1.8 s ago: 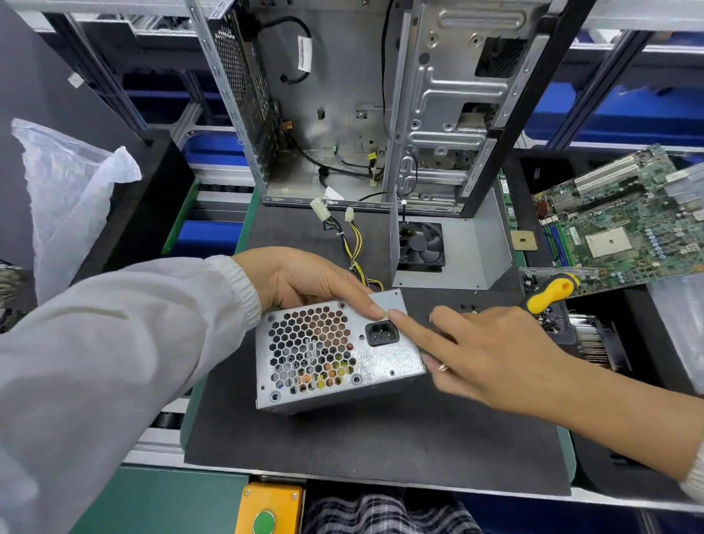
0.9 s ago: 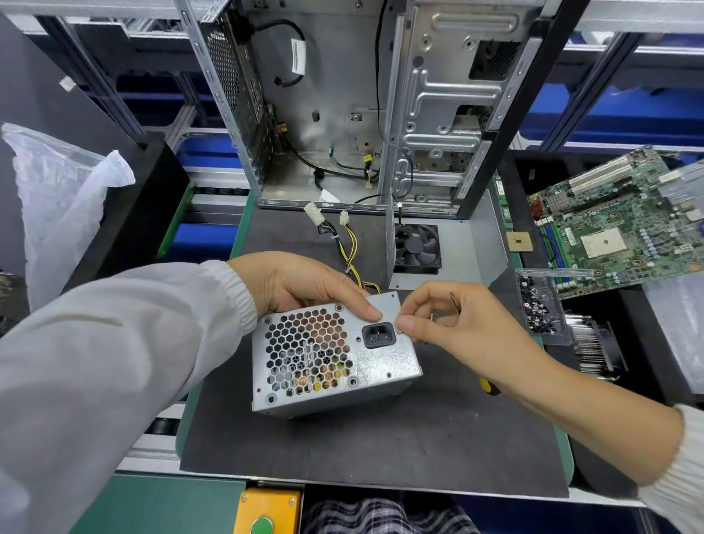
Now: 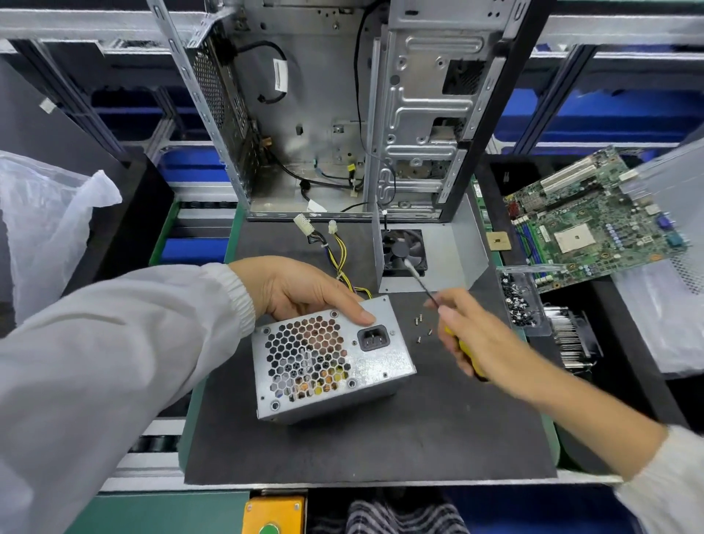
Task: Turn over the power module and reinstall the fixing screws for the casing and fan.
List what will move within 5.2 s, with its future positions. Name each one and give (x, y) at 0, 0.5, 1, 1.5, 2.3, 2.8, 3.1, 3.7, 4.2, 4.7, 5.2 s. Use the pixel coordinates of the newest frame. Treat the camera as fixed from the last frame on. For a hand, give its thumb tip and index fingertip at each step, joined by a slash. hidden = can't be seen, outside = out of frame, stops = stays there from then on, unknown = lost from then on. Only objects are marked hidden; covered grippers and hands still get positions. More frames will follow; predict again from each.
yellow and black screwdriver: (451, 327) (477, 294) (503, 265) (480, 279) (468, 287) (466, 305) (471, 320) (499, 299) (501, 303) (493, 296) (426, 280)
left hand: (373, 336)/(380, 344) (370, 327)/(381, 341) (368, 326)/(380, 341) (368, 324)/(378, 340) (370, 328)/(376, 341) (396, 331)/(378, 345) (388, 336)/(378, 347) (383, 335)/(376, 344) (382, 335)/(376, 344) (382, 339)/(375, 350) (387, 346)/(383, 336)
right hand: (438, 309)/(421, 314) (474, 294)/(430, 266) (459, 257)/(442, 267) (427, 284)/(456, 296) (423, 292)/(444, 303) (416, 316)/(443, 322) (422, 328)/(452, 335) (451, 292)/(467, 309) (452, 293)/(469, 313) (443, 287)/(467, 312) (371, 306)/(388, 301)

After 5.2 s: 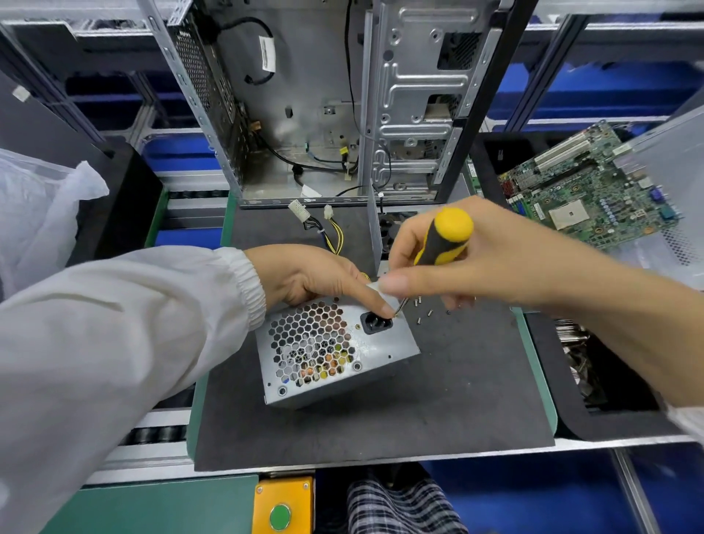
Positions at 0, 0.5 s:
left hand: (390, 328)/(384, 318) (388, 312)/(379, 325)
right hand: (377, 286)/(392, 281) (394, 273)/(434, 234)

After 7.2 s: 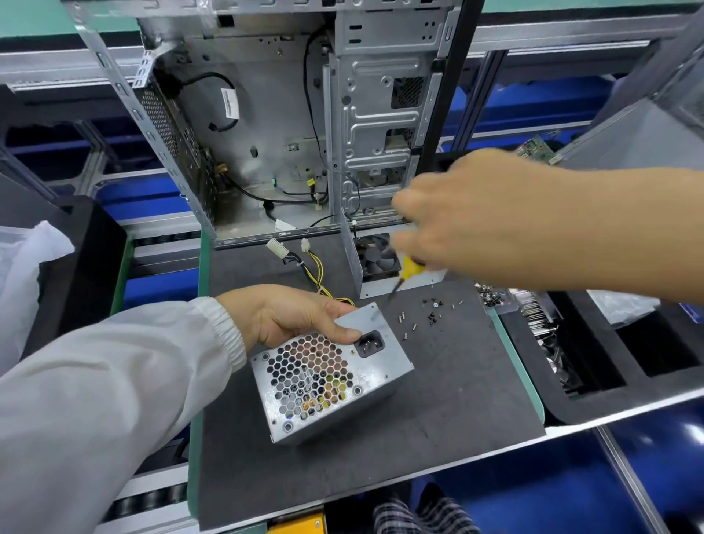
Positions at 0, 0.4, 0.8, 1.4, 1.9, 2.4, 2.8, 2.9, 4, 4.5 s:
yellow and black screwdriver: (415, 261) (474, 292) (472, 291) (361, 369) (363, 370) (398, 389) (410, 391) (416, 379) (416, 303) (419, 306)
left hand: (354, 345)/(377, 341) (342, 353)/(351, 358) (338, 359)/(347, 362) (338, 346)/(347, 351) (340, 349)/(345, 354) (351, 347)/(352, 356) stops
right hand: (440, 229)/(447, 236) (457, 299)/(463, 297) (456, 300)/(458, 293) (357, 330)/(348, 341) (373, 333)/(352, 345) (369, 374)/(352, 358) (382, 396)/(356, 366) (386, 392)/(368, 364) (409, 317)/(420, 299) (414, 313)/(433, 301)

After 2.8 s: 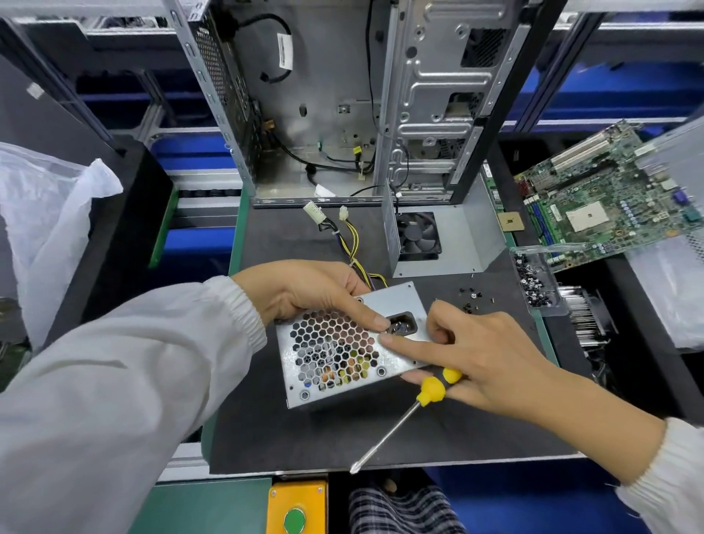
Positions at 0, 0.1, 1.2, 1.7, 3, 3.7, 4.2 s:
yellow and black screwdriver: (439, 384) (448, 373) (465, 290) (467, 294) (422, 289) (416, 282) (410, 274)
right hand: (408, 384)/(384, 348) (412, 381)/(397, 348) (457, 304)/(467, 287) (462, 301)/(483, 292) (430, 281)/(399, 240) (408, 296)/(410, 236) (419, 266)/(402, 232)

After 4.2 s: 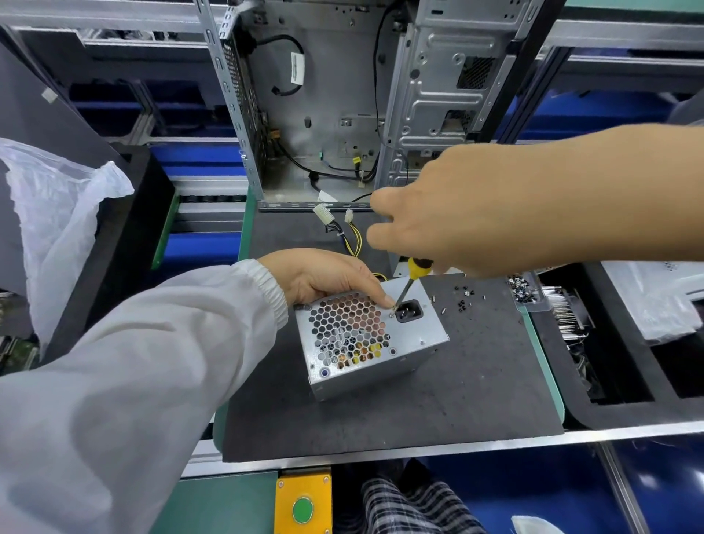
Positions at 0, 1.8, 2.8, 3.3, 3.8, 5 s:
yellow and black screwdriver: (421, 261) (430, 271) hidden hidden (410, 261) (451, 218)
left hand: (390, 308)/(386, 322) (388, 311)/(384, 318) (377, 313)/(377, 308) (381, 315)/(392, 306) (385, 310)/(390, 315) (381, 325)/(389, 326)
right hand: (428, 255)/(414, 225) (448, 264)/(439, 244) unknown

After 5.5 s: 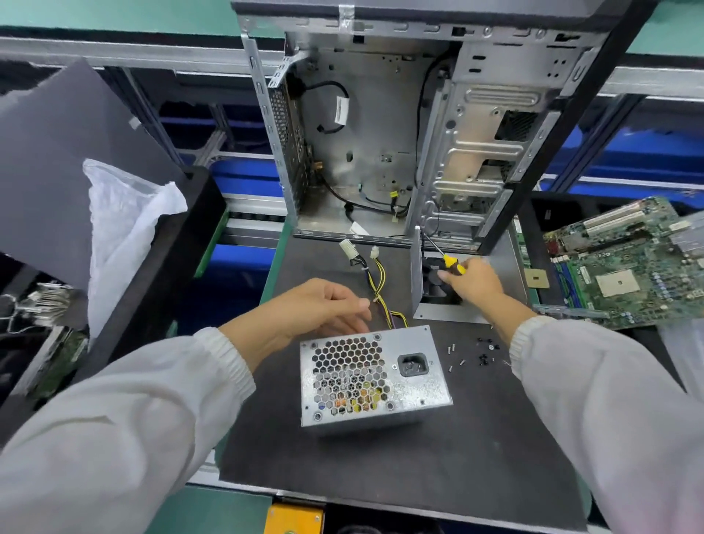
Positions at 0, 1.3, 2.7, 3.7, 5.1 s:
yellow and black screwdriver: (455, 265) (380, 219) (365, 300) (367, 302) (366, 306)
black cooling fan: (439, 282) (334, 270) (348, 364) (350, 376) (350, 375)
left hand: (371, 302)/(369, 319) (322, 270)/(326, 276) (316, 366)/(333, 342) (323, 404)/(329, 348) (309, 360)/(333, 351)
right hand: (441, 271)/(461, 279) (355, 244)/(331, 235) (346, 330)/(342, 338) (356, 334)/(344, 346) (348, 343)/(345, 340)

